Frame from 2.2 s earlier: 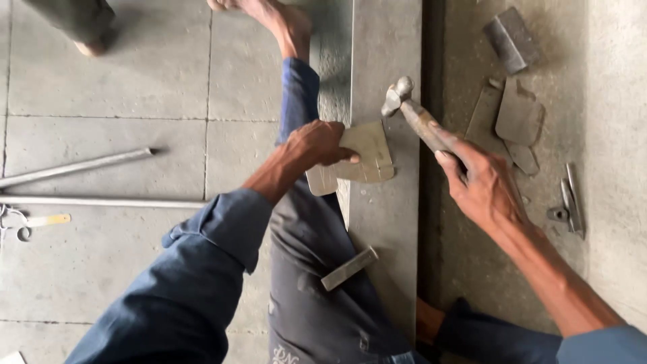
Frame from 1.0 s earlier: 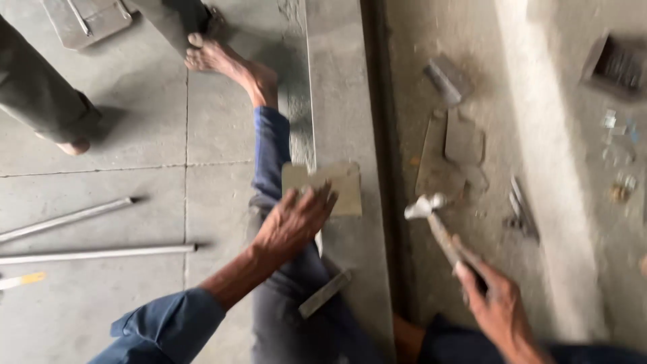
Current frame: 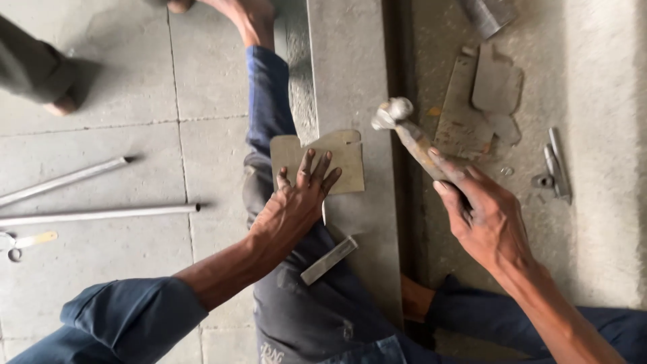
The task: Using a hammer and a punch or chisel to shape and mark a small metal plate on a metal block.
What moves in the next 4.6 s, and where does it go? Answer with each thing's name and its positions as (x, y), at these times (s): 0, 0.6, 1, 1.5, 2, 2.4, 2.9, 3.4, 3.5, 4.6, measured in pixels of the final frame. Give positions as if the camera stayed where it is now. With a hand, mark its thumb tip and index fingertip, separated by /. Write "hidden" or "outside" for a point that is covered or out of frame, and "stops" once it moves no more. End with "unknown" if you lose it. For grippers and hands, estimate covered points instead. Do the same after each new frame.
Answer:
ball-peen hammer with wooden handle: (422, 154) (385, 157) (385, 160) (438, 153) (441, 158) (454, 180) (413, 153) (453, 179) (464, 193) (457, 170)
small notched metal plate: (318, 164) (324, 171) (323, 163) (335, 155) (352, 150) (335, 158) (333, 157) (346, 158) (341, 168) (351, 131)
left hand: (308, 201)/(337, 166) (316, 203)/(337, 171) (314, 194)/(342, 165) (332, 208)/(358, 168) (366, 216)/(380, 163) (327, 204)/(362, 171) (320, 189)/(363, 171) (321, 155)/(329, 125) (334, 149)/(310, 103) (344, 137)/(308, 102)
right hand: (438, 182)/(434, 149) (404, 184)/(392, 155) (413, 187)/(398, 160) (449, 184)/(449, 152) (453, 188)/(451, 158) (463, 210)/(462, 178) (437, 176)/(428, 149) (460, 214)/(461, 187) (473, 212)/(477, 182) (466, 200)/(466, 170)

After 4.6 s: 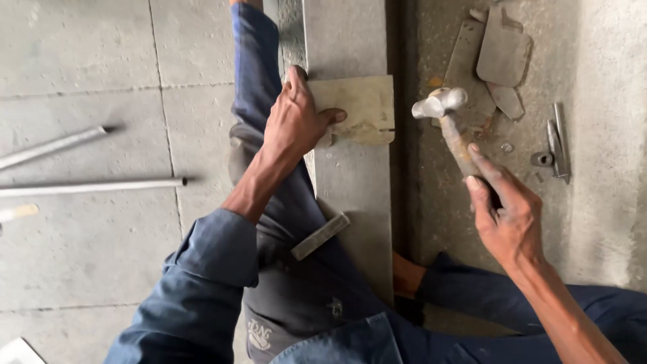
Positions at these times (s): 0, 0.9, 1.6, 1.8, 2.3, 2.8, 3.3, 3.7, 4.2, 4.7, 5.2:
ball-peen hammer with wooden handle: (461, 152) (462, 175) (396, 166) (399, 160) (396, 137) (393, 133) (471, 246) (489, 264) (487, 256) (487, 256) (573, 223)
small notched metal plate: (349, 110) (310, 122) (313, 125) (312, 122) (311, 119) (312, 123) (335, 120) (335, 122) (354, 139) (366, 145) (366, 145)
short steel chisel: (320, 236) (320, 236) (320, 236) (320, 236) (320, 236) (320, 236) (320, 236) (320, 236) (248, 204) (330, 147) (331, 145)
left hand: (341, 116)/(302, 78) (303, 127)/(264, 90) (309, 124)/(257, 84) (307, 123)/(261, 88) (306, 121)/(254, 80) (308, 122)/(262, 90) (311, 120)/(296, 112) (309, 217)/(292, 201) (292, 207)/(284, 199) (351, 156)/(348, 153) (349, 155)/(344, 154)
right hand: (469, 184)/(470, 152) (471, 196)/(474, 165) (418, 185)/(407, 159) (423, 179)/(415, 159) (421, 157)/(412, 132) (418, 149)/(406, 125) (482, 247)/(482, 218) (461, 232)/(469, 210) (391, 132)/(408, 142) (488, 204)/(504, 196) (522, 257)/(563, 228)

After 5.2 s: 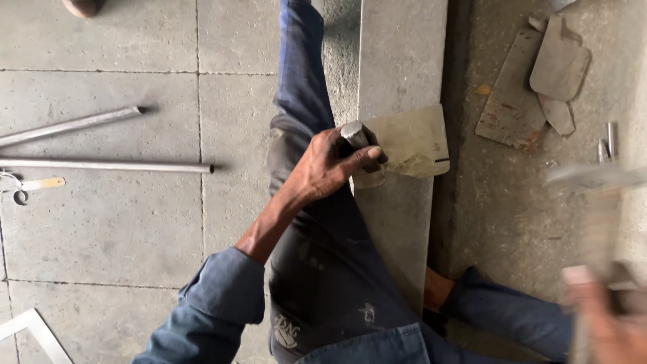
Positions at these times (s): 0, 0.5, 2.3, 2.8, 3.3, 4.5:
ball-peen hammer with wooden handle: (600, 238) (559, 210) hidden hidden (515, 257) (536, 232)
short steel chisel: (358, 139) (362, 146) (399, 92) (416, 99) (389, 87) (405, 99)
left hand: (375, 150)/(369, 149) (379, 166)/(376, 154) (416, 108)/(403, 105) (424, 116)/(423, 94) (408, 116)/(398, 114) (416, 114)/(407, 105)
right hand: (535, 270)/(578, 244) (524, 245)/(534, 237) unknown

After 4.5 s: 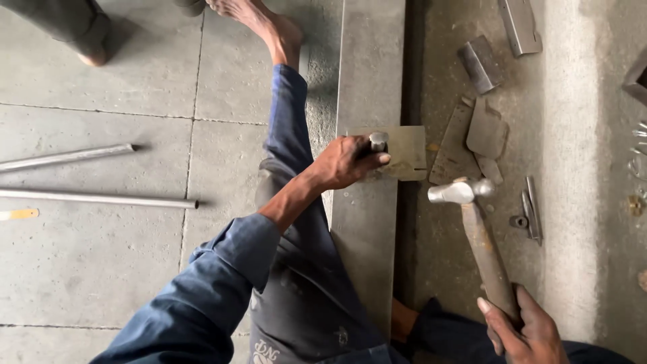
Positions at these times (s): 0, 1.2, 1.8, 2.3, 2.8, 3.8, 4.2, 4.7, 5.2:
ball-peen hammer with wooden handle: (483, 251) (497, 249) (541, 199) (448, 221) (415, 238) (393, 283) (393, 283) (393, 283) (557, 276)
small notched metal plate: (390, 153) (390, 153) (390, 153) (390, 153) (390, 153) (371, 200) (352, 189) stops
short steel chisel: (378, 144) (374, 138) (371, 146) (352, 141) (347, 115) (331, 149) (359, 137) (365, 133) (364, 139)
left hand: (387, 155)/(379, 148) (386, 151)/(373, 153) (383, 155)/(377, 148) (365, 144)/(364, 138) (355, 111)/(345, 119) (341, 152)/(337, 143) (368, 140)/(361, 137) (377, 136)/(368, 140) (375, 141)/(364, 142)
right hand: (487, 306)/(491, 295) (493, 302)/(497, 300) (533, 270)/(540, 260) (467, 261)/(486, 243) (442, 288)/(444, 260) (406, 175)/(412, 170) (377, 199)/(408, 209) (391, 303)/(404, 276) (511, 274)/(524, 265)

